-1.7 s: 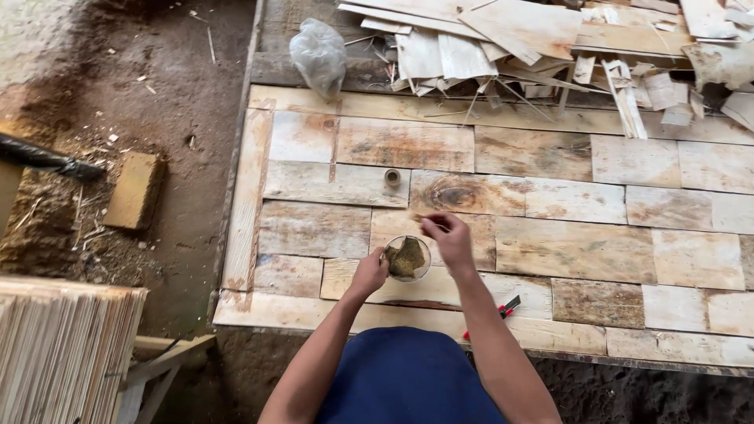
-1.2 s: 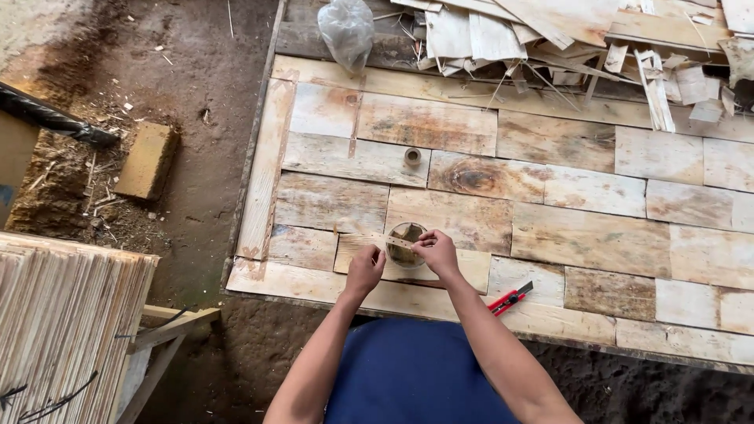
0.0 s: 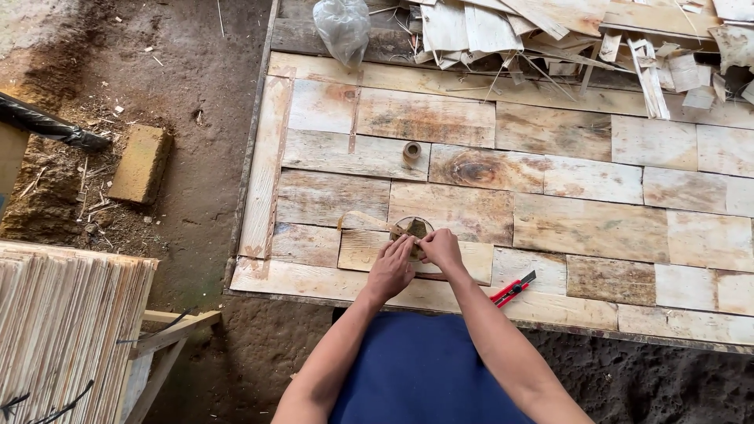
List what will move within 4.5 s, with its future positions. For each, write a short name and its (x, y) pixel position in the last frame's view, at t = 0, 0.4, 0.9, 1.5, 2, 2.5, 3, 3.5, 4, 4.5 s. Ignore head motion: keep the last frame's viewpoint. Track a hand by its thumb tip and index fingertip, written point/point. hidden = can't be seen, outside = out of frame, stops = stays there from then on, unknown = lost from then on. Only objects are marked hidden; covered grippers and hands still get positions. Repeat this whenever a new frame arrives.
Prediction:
strip of brown paper tape: (375, 221) (375, 219) (375, 219) (384, 231) (397, 231) stops
right hand: (421, 244)/(417, 248) (422, 242)/(419, 247) (422, 244)/(419, 249) (430, 244)/(431, 244) (424, 246)/(425, 247) (429, 246)/(427, 248) (431, 242)/(431, 243) (431, 245)/(432, 242) (431, 245)/(430, 244) (429, 248)/(427, 247)

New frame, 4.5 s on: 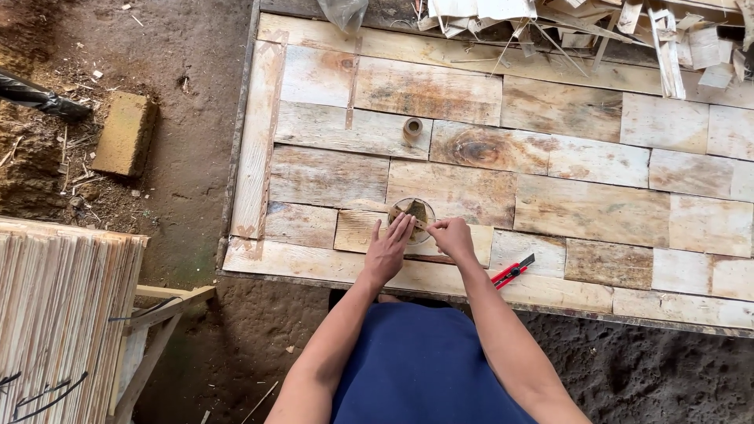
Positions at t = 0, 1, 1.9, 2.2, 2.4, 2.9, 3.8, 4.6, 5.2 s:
strip of brown paper tape: (401, 212) (415, 223) (430, 227) (440, 227) (445, 230) (487, 233) (411, 202) (404, 171) (378, 153)
left hand: (393, 249)/(414, 219) (391, 242)/(415, 223) (392, 241)/(415, 221) (392, 240)/(415, 222) (392, 242)/(415, 222) (396, 241)/(414, 222) (407, 209)/(410, 191) (388, 176)/(385, 158) (377, 152)/(365, 134)
right hand: (430, 232)/(427, 231) (437, 235)/(435, 233) (466, 236)/(464, 236) (477, 238)/(476, 238) (486, 243)/(485, 244) (507, 242)/(505, 243) (423, 191)/(434, 221) (427, 164)/(430, 159) (442, 223)/(443, 217)

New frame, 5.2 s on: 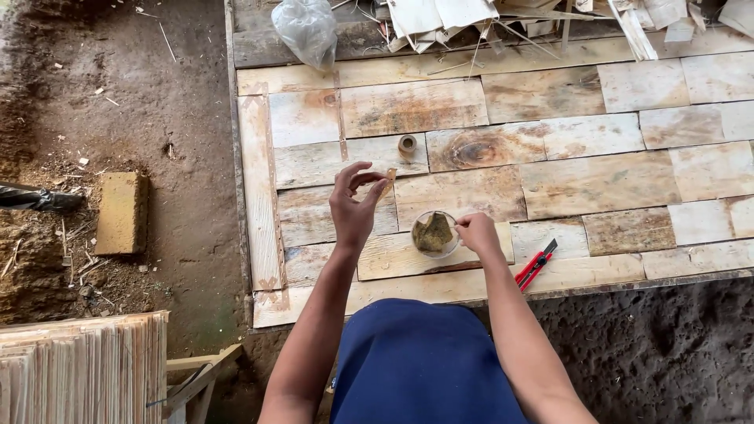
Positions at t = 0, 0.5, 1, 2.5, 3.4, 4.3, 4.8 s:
clear plastic bowl with sponge: (435, 234) (481, 215) stops
strip of brown paper tape: (389, 181) (391, 185) (392, 191) (390, 186) (400, 205) stops
left hand: (388, 180)/(372, 166) (394, 178)/(377, 164) (398, 180)/(379, 166) (385, 206)/(379, 192) (404, 264)/(393, 256) (400, 259)/(392, 254) (401, 256)/(392, 251)
right hand: (458, 230)/(456, 224) (473, 181)/(482, 182) (398, 176)/(410, 164) (397, 171)/(412, 151) (398, 154)/(399, 141) (392, 165)/(393, 151) (391, 163)/(391, 150)

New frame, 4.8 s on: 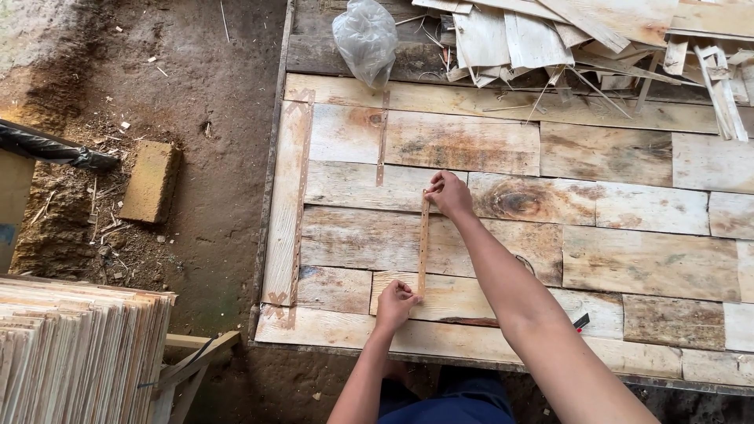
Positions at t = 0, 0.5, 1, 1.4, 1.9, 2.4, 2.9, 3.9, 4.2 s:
right hand: (427, 200)/(430, 186) (427, 200)/(430, 187) (426, 199)/(428, 183) (426, 198)/(429, 181) (431, 207)/(423, 200) (439, 211)/(423, 194) (442, 204)/(430, 192) (440, 220)/(420, 195) (437, 230)/(421, 206)

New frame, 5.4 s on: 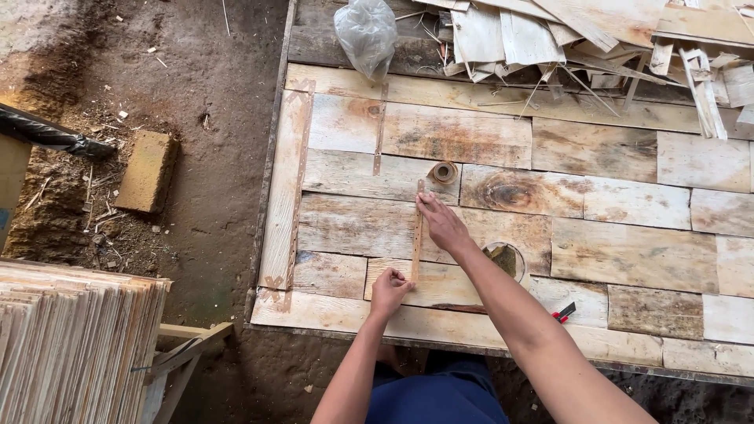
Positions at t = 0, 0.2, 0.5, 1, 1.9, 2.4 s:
left hand: (413, 286)/(404, 281) (412, 286)/(403, 280) (413, 286)/(405, 281) (408, 287)/(402, 283) (397, 227)/(419, 203) (398, 225)/(420, 206)
right hand: (437, 220)/(416, 201) (439, 222)/(415, 203) (437, 222)/(417, 207) (439, 225)/(417, 207) (436, 226)/(418, 208) (435, 240)/(416, 219)

